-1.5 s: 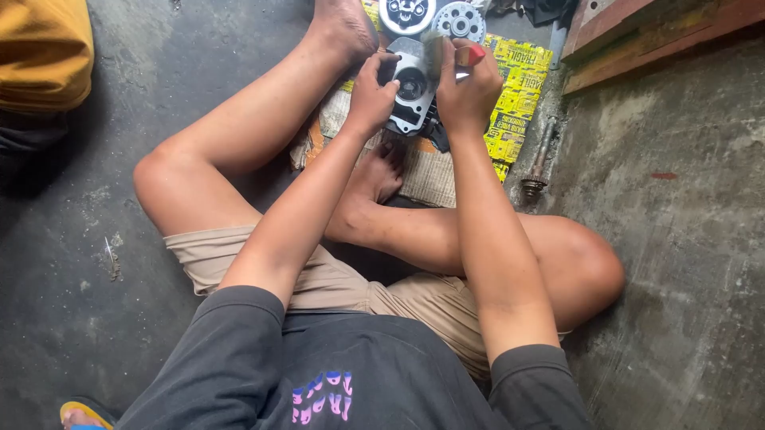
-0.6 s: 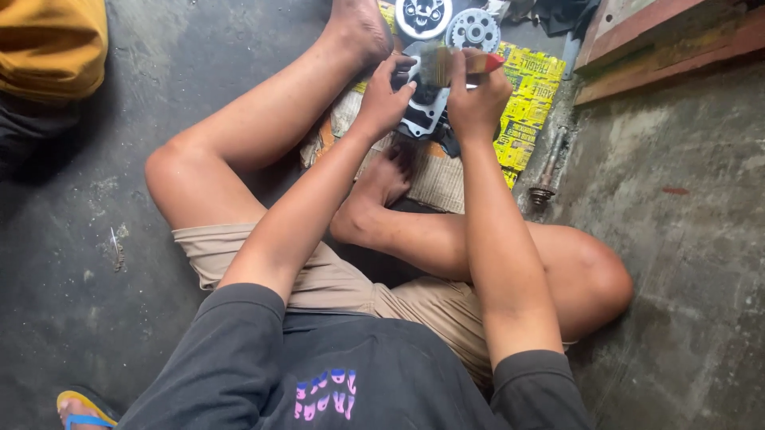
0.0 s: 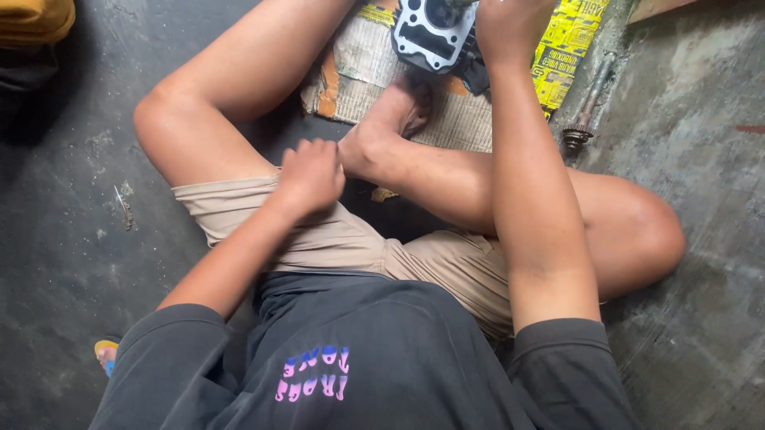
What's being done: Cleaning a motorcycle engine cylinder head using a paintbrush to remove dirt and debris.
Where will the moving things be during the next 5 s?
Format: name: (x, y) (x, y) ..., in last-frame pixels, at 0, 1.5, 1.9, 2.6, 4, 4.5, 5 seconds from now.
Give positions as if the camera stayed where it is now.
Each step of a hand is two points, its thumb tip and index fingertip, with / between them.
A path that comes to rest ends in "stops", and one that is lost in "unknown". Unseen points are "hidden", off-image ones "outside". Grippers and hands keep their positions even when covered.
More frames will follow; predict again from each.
paintbrush with red-tipped handle: (464, 4) outside outside outside stops
flat yellow fried snack: (384, 193) hidden hidden (386, 213) (387, 205) (512, 318) (540, 366)
left hand: (337, 168)/(327, 157) (389, 203)/(392, 192) (390, 210)/(394, 197) (378, 223)/(374, 202) (389, 227)/(393, 192) (433, 347)/(532, 223) (424, 408)/(565, 266)

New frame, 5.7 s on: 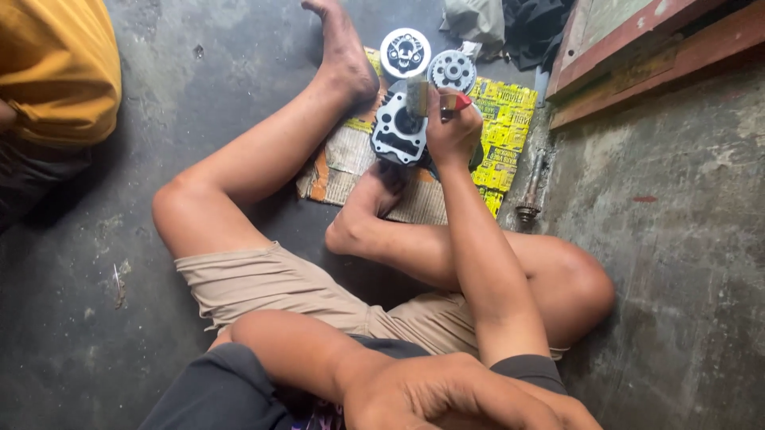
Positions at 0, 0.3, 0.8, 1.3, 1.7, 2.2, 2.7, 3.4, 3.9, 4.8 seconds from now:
paintbrush with red-tipped handle: (438, 100) (437, 104) (435, 102) (444, 99) (441, 103) (463, 101) (460, 104) (462, 108) (460, 106) (456, 106)
left hand: outside/(550, 427) outside/(550, 418) (437, 400)/(545, 407) (415, 249)/(481, 243) (436, 153)/(447, 144) (383, 139)/(373, 119) (416, 165)/(377, 125) (421, 170)/(375, 123) (408, 125)/(395, 93) (400, 130)/(387, 96)
right hand: (433, 92)/(437, 95) (433, 97)/(435, 100) (431, 93)/(435, 96) (440, 88)/(444, 91) (438, 93)/(443, 98) (461, 92)/(463, 92) (461, 94)/(459, 99) (462, 97)/(461, 103) (460, 94)/(457, 104) (454, 94)/(454, 101)

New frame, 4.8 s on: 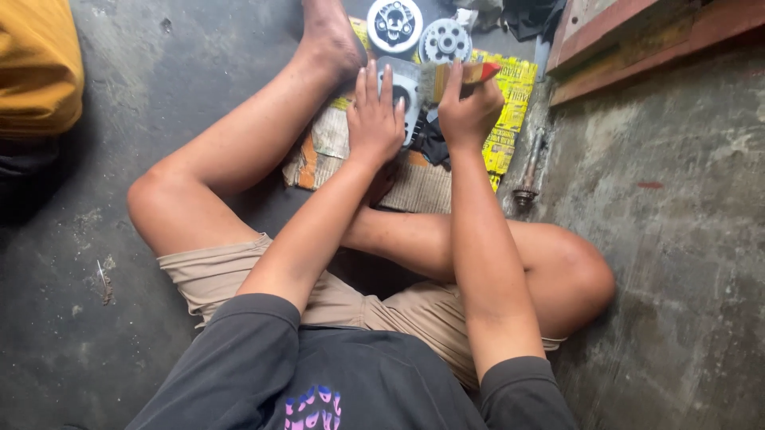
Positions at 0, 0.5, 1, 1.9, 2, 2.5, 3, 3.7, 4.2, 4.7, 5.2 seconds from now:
finned metal engine cylinder: (399, 100) (398, 97) (384, 100) (387, 101) (385, 97) (382, 102) (383, 106) (383, 105) (384, 107) (382, 103) (382, 100)
paintbrush with red-tipped handle: (459, 76) (462, 75) (468, 76) (447, 80) (452, 77) (452, 78) (434, 82) (443, 78) (437, 83) (431, 86) (440, 88)
left hand: (400, 103)/(384, 67) (409, 98)/(388, 62) (370, 89)/(350, 68) (375, 74)/(376, 52) stops
right hand: (457, 63)/(457, 71) (457, 67)/(459, 68) (462, 67)/(461, 63) (438, 73)/(441, 69) (445, 70)/(446, 63) (445, 69)/(445, 60) (425, 76)/(428, 70) (433, 71)/(435, 60) (427, 77)/(428, 70) (422, 85)/(424, 80) (430, 82)/(431, 75)

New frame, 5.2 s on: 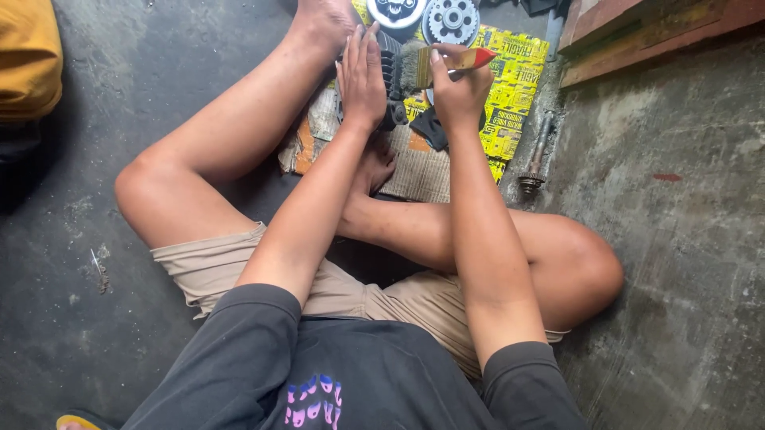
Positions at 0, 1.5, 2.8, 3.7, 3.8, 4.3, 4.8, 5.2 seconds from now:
finned metal engine cylinder: (385, 76) (388, 77) (388, 76) (390, 84) (389, 83) (394, 75) (404, 75) (396, 77)
paintbrush with red-tipped handle: (446, 63) (441, 65) (437, 65) (447, 63) (449, 62) (452, 61) (466, 60) (465, 61)
left hand: (372, 49)/(379, 26) (380, 48)/(380, 27) (399, 59)/(378, 28) (390, 54)/(381, 29) (390, 65)/(375, 39) (409, 67)/(388, 38) (420, 76)/(407, 40) (410, 71)/(399, 39)
right hand: (436, 57)/(437, 49) (434, 60)/(433, 54) (430, 65)/(430, 61) (441, 56)/(441, 48) (440, 54)/(441, 48) (454, 55)/(455, 49) (462, 56)/(463, 55) (460, 50)/(462, 44)

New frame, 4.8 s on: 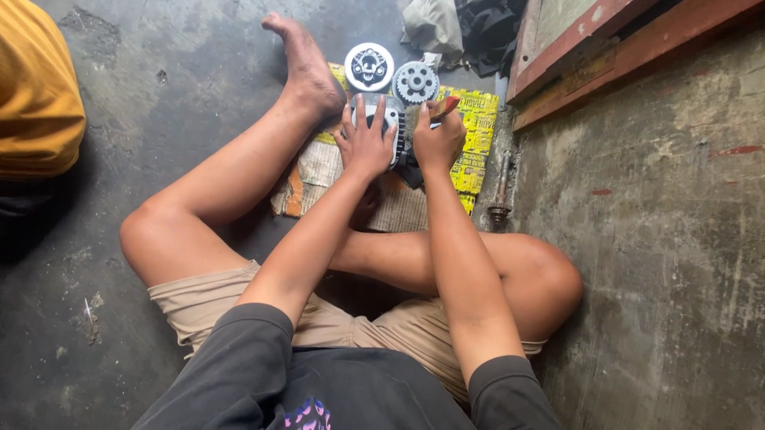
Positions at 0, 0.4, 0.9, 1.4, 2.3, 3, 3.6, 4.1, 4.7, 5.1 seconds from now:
finned metal engine cylinder: (379, 127) (372, 128) (370, 127) (374, 128) (372, 126) (377, 131) (372, 132) (357, 130) stops
left hand: (393, 127)/(380, 98) (384, 123)/(373, 97) (384, 122)/(373, 96) (381, 118)/(373, 94) (379, 116)/(375, 90) (394, 132)/(370, 98) (395, 156)/(348, 105) (376, 146)/(328, 106) (378, 148)/(344, 104) (374, 144)/(339, 104)
right hand: (426, 110)/(427, 108) (423, 105)/(425, 100) (434, 105)/(436, 104) (423, 108)/(424, 104) (436, 106)/(436, 103) (434, 102)/(433, 101) (441, 103)/(443, 98) (413, 112)/(414, 105) (411, 104)/(410, 96) (413, 108)/(414, 101)

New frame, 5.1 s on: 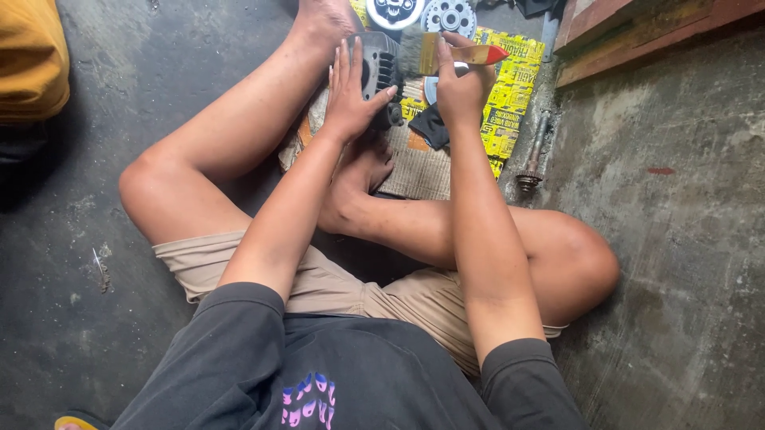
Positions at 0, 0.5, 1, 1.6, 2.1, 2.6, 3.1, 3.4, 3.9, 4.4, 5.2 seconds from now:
paintbrush with red-tipped handle: (451, 54) (449, 51) (439, 51) (442, 54) (440, 54) (446, 55) (445, 60) (452, 57) (467, 53) stops
left hand: (394, 91)/(356, 40) (393, 90)/(355, 37) (401, 101)/(356, 37) (402, 115)/(355, 37) (402, 114)/(355, 38) (401, 114)/(355, 38) (400, 113)/(353, 38) (401, 113)/(353, 37) (397, 107)/(382, 50) (401, 115)/(377, 50) (362, 122)/(367, 50)
right hand: (443, 46)/(445, 37) (439, 44)/(441, 34) (427, 44)/(430, 33) (431, 48)/(435, 40) (429, 47)/(431, 40) (437, 47)/(440, 42) (435, 55)/(436, 45) (446, 53)/(449, 44) (463, 42)/(460, 40) (465, 41)/(463, 40) (459, 42)/(459, 33)

